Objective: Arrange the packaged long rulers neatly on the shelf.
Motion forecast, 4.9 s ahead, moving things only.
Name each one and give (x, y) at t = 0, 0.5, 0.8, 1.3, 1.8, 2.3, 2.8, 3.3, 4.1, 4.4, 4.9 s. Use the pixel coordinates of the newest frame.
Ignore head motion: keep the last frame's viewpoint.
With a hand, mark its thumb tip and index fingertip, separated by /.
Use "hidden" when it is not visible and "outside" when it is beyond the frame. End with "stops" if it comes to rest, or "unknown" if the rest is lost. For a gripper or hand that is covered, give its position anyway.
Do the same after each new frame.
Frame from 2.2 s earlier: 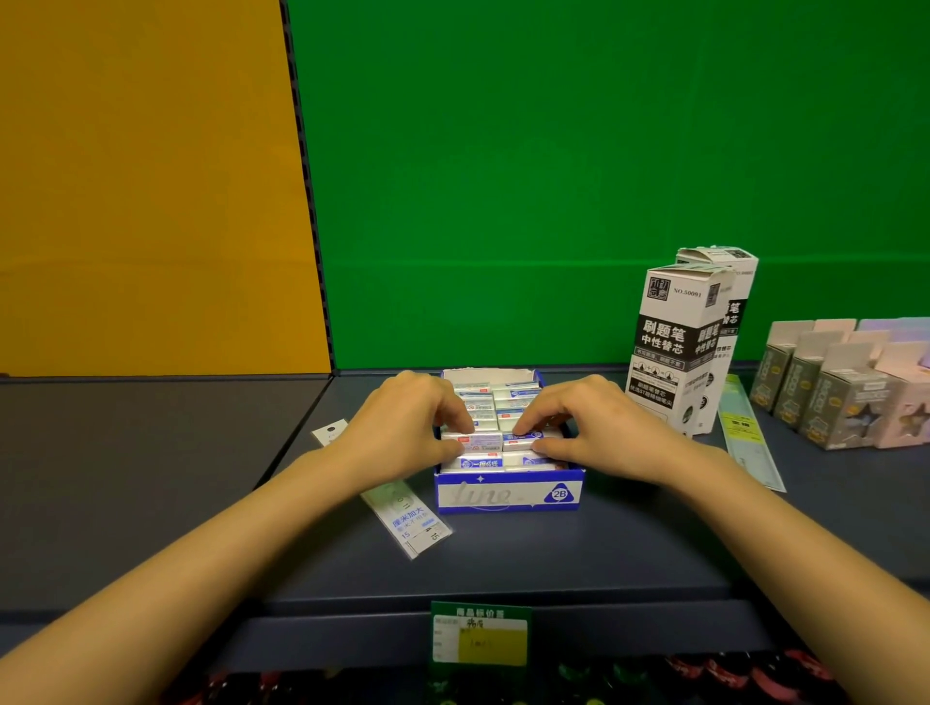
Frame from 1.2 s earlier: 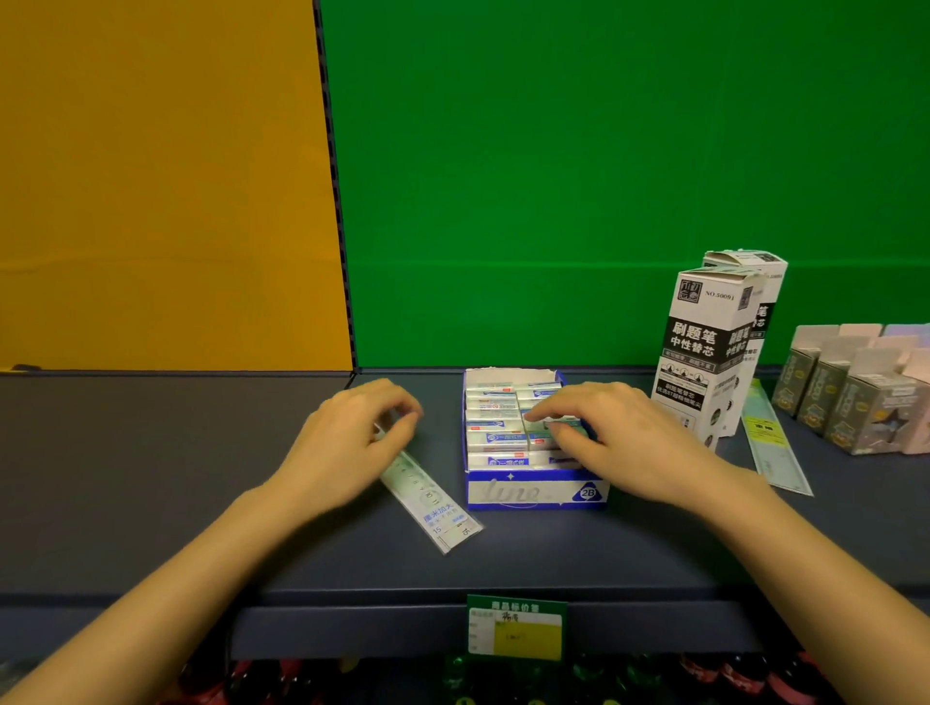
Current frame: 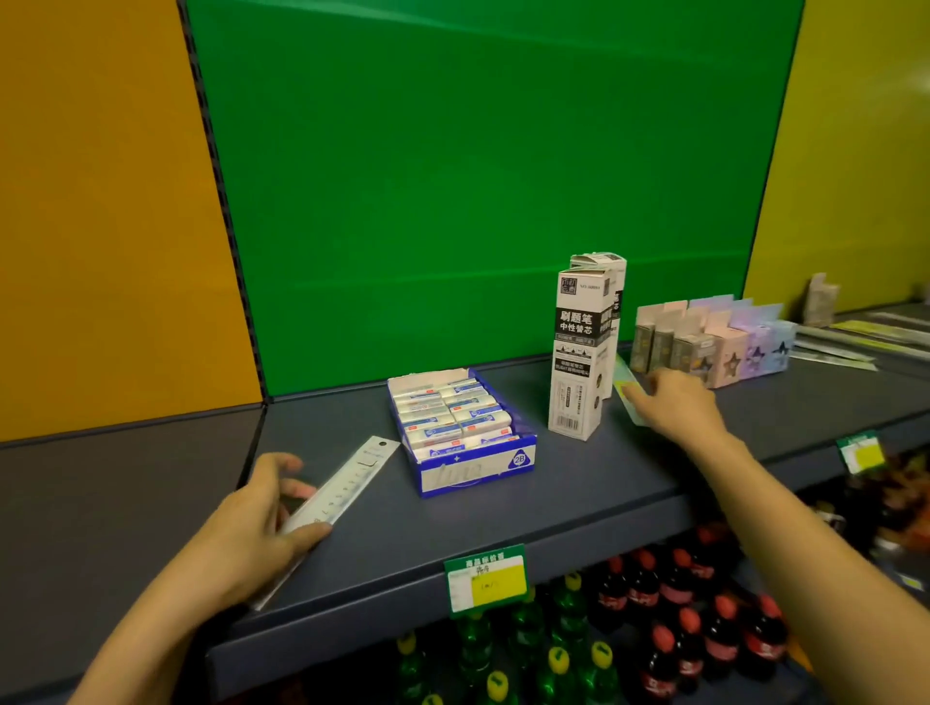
white packaged ruler: (323, 512) (312, 488) (384, 419) (829, 370) outside outside outside outside outside outside outside
yellow-label packaged ruler: (629, 392) (627, 395) (640, 385) outside outside outside (886, 328) (866, 344) (855, 346) stops
left hand: (330, 520)/(309, 463) (318, 511)/(258, 431) (383, 440)/(388, 423) (804, 377)/(826, 367) outside outside outside outside outside outside outside
right hand: (628, 384)/(647, 387) (621, 409)/(653, 394) (658, 392)/(658, 398) outside outside outside (918, 334)/outside (928, 332)/(909, 337) outside stops

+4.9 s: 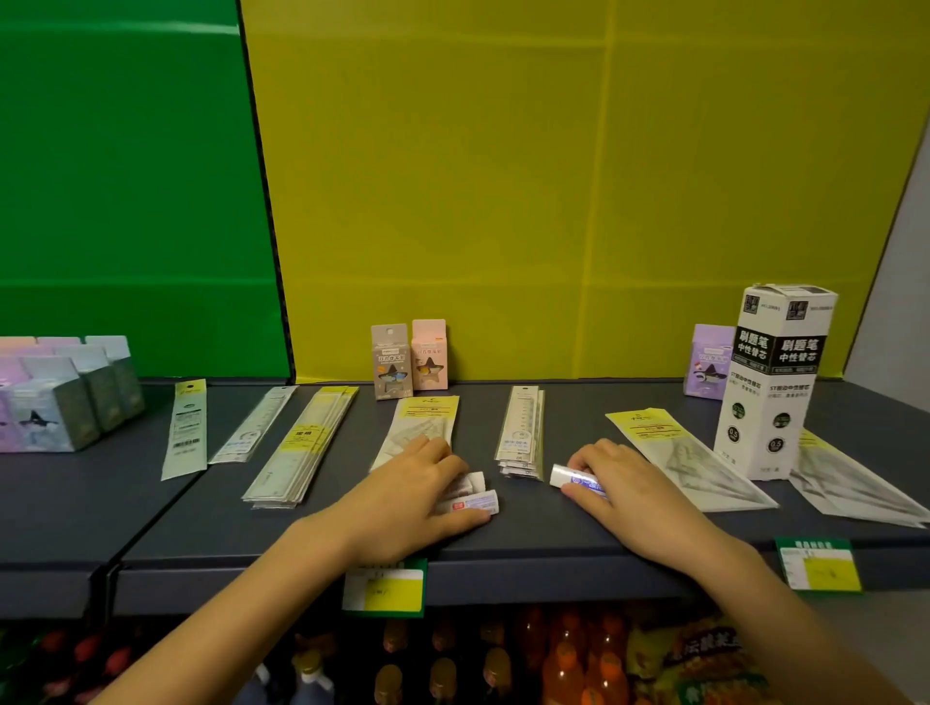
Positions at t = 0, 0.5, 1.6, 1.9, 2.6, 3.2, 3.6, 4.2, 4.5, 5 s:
white eraser in blue sleeve: (578, 481) (574, 464) outside outside outside outside outside outside outside outside
bunch of white erasers: (465, 496) (471, 488) outside outside outside outside outside outside outside outside
left hand: (495, 510)/(476, 472) (486, 503)/(463, 482) outside unknown
right hand: (556, 476)/(559, 463) (552, 462)/(562, 452) outside outside outside outside outside outside outside outside

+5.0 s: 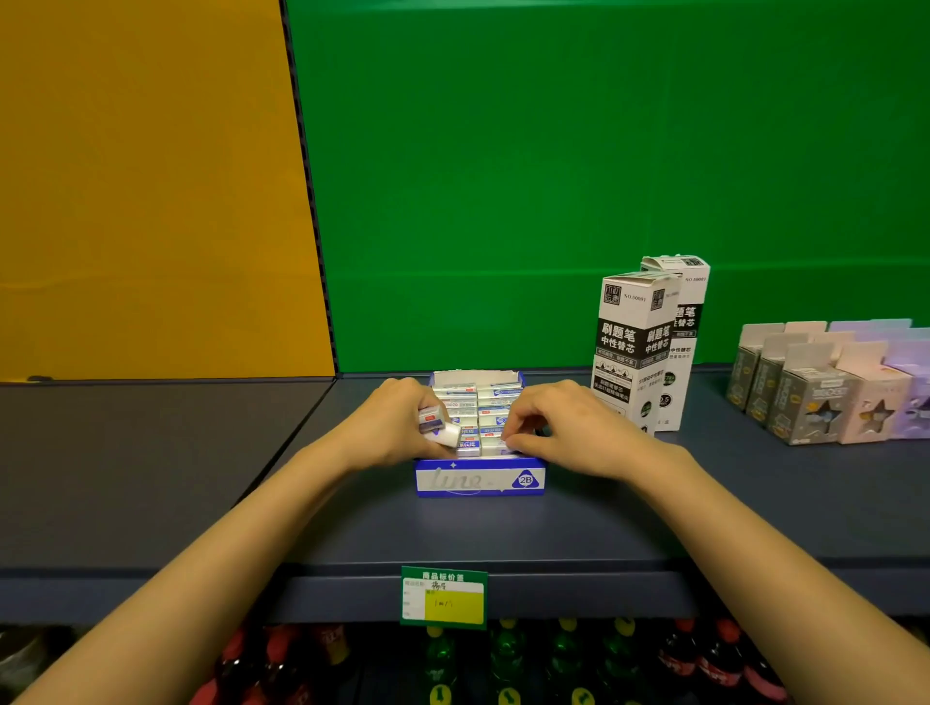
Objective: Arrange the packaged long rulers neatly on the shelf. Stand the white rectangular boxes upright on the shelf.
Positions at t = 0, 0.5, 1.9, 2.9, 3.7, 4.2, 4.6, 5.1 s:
bunch of white erasers: (440, 427) (439, 418) (456, 440) (459, 452) hidden hidden hidden hidden
tall white pen-refill box: (634, 360) (634, 360) (634, 360) (634, 360) (634, 360) (629, 374) (615, 353) (901, 377)
tall white pen-refill box: (680, 343) (680, 343) (680, 343) (680, 343) (680, 343) (670, 344) (697, 334) outside
left hand: (459, 449)/(449, 431) (466, 434)/(450, 424) (473, 446)/(468, 428) (451, 450)/(462, 444) (533, 405)/(534, 356) (676, 412)/(604, 339) (643, 391)/(617, 347) outside/(910, 368)
right hand: (505, 437)/(501, 435) (494, 427)/(490, 427) (525, 444)/(524, 435) (508, 452)/(503, 446) (617, 421)/(596, 418) (664, 390)/(678, 327) (684, 362)/(688, 335) outside

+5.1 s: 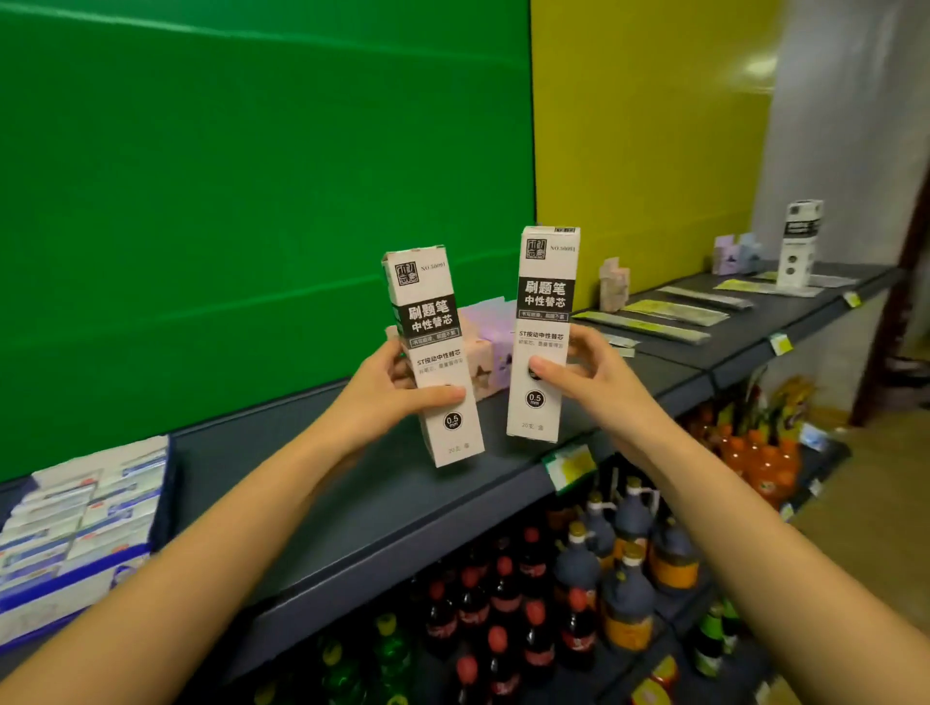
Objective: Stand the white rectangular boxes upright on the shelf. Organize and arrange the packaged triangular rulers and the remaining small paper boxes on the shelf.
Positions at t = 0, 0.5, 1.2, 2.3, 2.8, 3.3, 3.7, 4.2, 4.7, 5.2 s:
tall white pen-refill box: (434, 356) (697, 321) (822, 280) (791, 225) (764, 255) stops
tall white pen-refill box: (542, 334) (834, 316) outside (815, 224) (794, 242) stops
stack of packaged triangular rulers: (763, 288) (763, 288) (763, 288) (763, 288) (763, 288) (763, 288) (764, 289) (762, 299) (757, 300) (748, 301)
stack of packaged triangular rulers: (825, 281) (825, 281) (825, 281) (825, 281) (825, 281) (825, 281) (816, 272) (807, 276) (812, 272) (803, 275)
left hand: (456, 397)/(443, 347) (713, 352)/(695, 316) (841, 301)/(813, 284) (810, 236)/(782, 223) (781, 265)/(760, 250) (793, 261)/(779, 243) (831, 270)/(801, 265) (817, 280)/(802, 281) (815, 284)/(788, 277) (811, 285)/(773, 272)
right hand: (532, 361)/(543, 329) (834, 333)/(832, 310) outside (839, 228)/(828, 216) (823, 244)/(809, 231) (851, 254)/(841, 240) (826, 263)/(813, 264) (812, 278)/(805, 270) (812, 280)/(822, 272) (811, 280)/(804, 278)

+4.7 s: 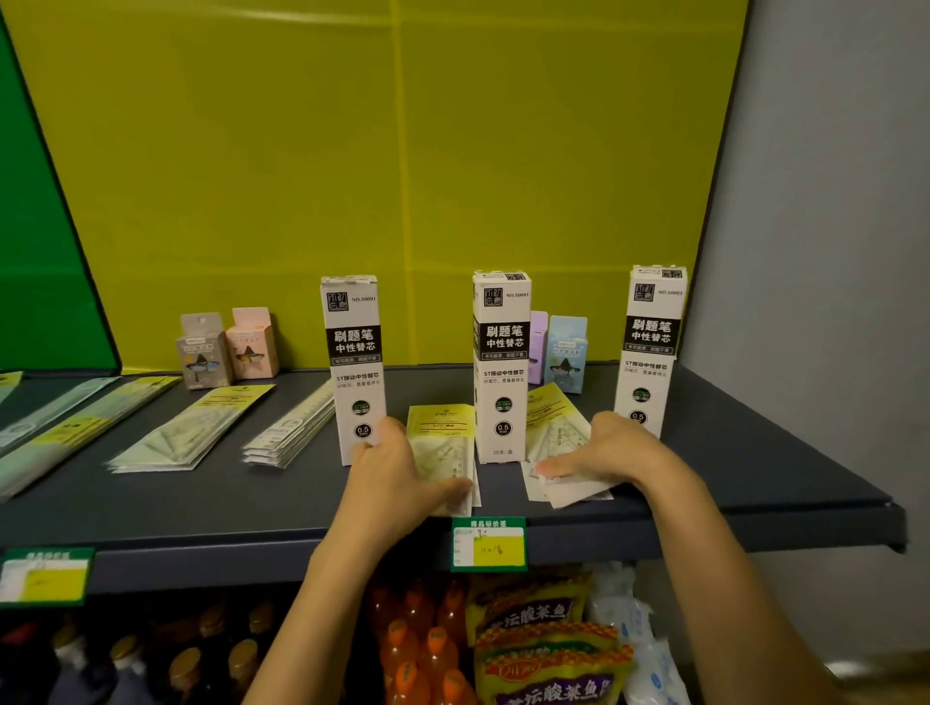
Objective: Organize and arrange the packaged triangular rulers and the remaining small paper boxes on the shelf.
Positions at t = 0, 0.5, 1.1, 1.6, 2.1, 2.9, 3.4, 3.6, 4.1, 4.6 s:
stack of packaged triangular rulers: (442, 456) (443, 452) (440, 441) (384, 412) (112, 427) (187, 413) (200, 426) (213, 426) stops
stack of packaged triangular rulers: (561, 443) (553, 441) (559, 413) (617, 366) (423, 358) (212, 391) (213, 418) stops
left hand: (471, 476)/(415, 438) (486, 474)/(418, 416) (450, 447)/(420, 405) (384, 435)/(354, 392) (65, 463)/(51, 427) (151, 414)/(168, 403) (146, 406)/(174, 417) (148, 403)/(187, 410) (162, 383)/(194, 381) (169, 396)/(195, 394)
right hand: (531, 462)/(584, 452) (530, 460)/(564, 448) (565, 421)/(586, 397) (623, 390)/(644, 342) (429, 380)/(437, 326) (203, 403)/(229, 382) (205, 411)/(244, 406) (210, 391)/(240, 404) (195, 355)/(189, 371) (200, 366)/(188, 382)

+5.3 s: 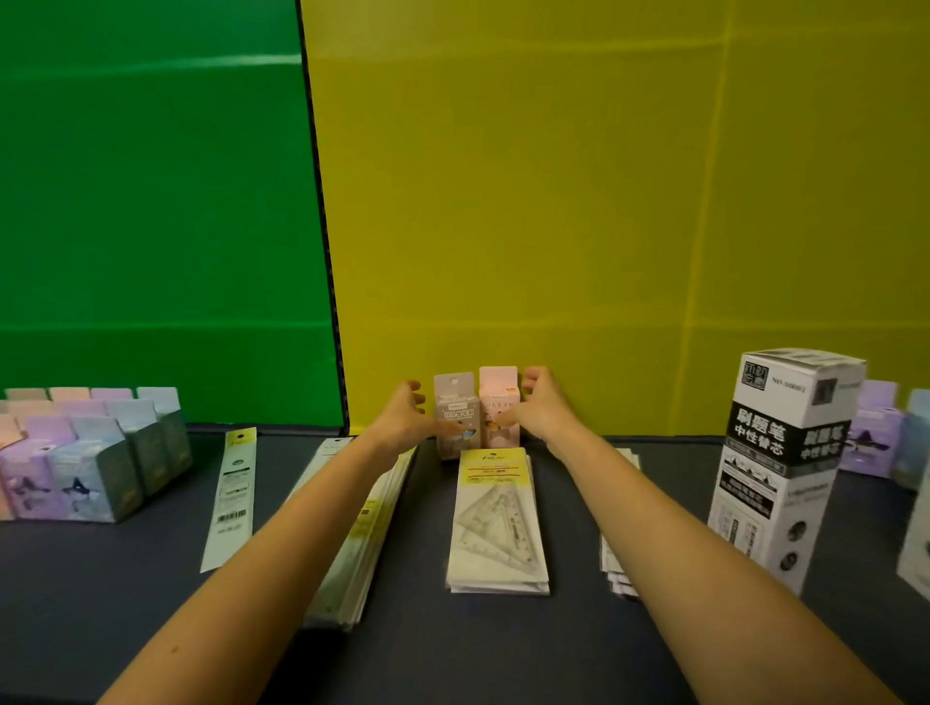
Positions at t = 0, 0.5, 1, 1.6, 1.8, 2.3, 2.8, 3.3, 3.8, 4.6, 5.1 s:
small grey-brown star box: (458, 416) (445, 396) (161, 401) outside outside outside outside outside stops
small pink star box: (500, 407) (500, 386) (338, 364) outside outside outside outside outside stops
packaged ruler with yellow tab and barcode: (232, 497) (232, 497) (232, 497) (232, 497) (232, 497) (232, 497) (232, 497) (232, 497) (232, 497) (220, 498) (259, 490)
left hand: (465, 429)/(420, 384) (452, 414)/(434, 388) (168, 424)/(138, 388) outside outside outside outside outside outside (169, 511)/(170, 499) (253, 507)/(230, 461)
right hand: (490, 428)/(520, 376) (496, 389)/(514, 367) (326, 367)/(352, 339) outside outside outside outside outside outside (266, 494)/(308, 507) (277, 498)/(328, 478)

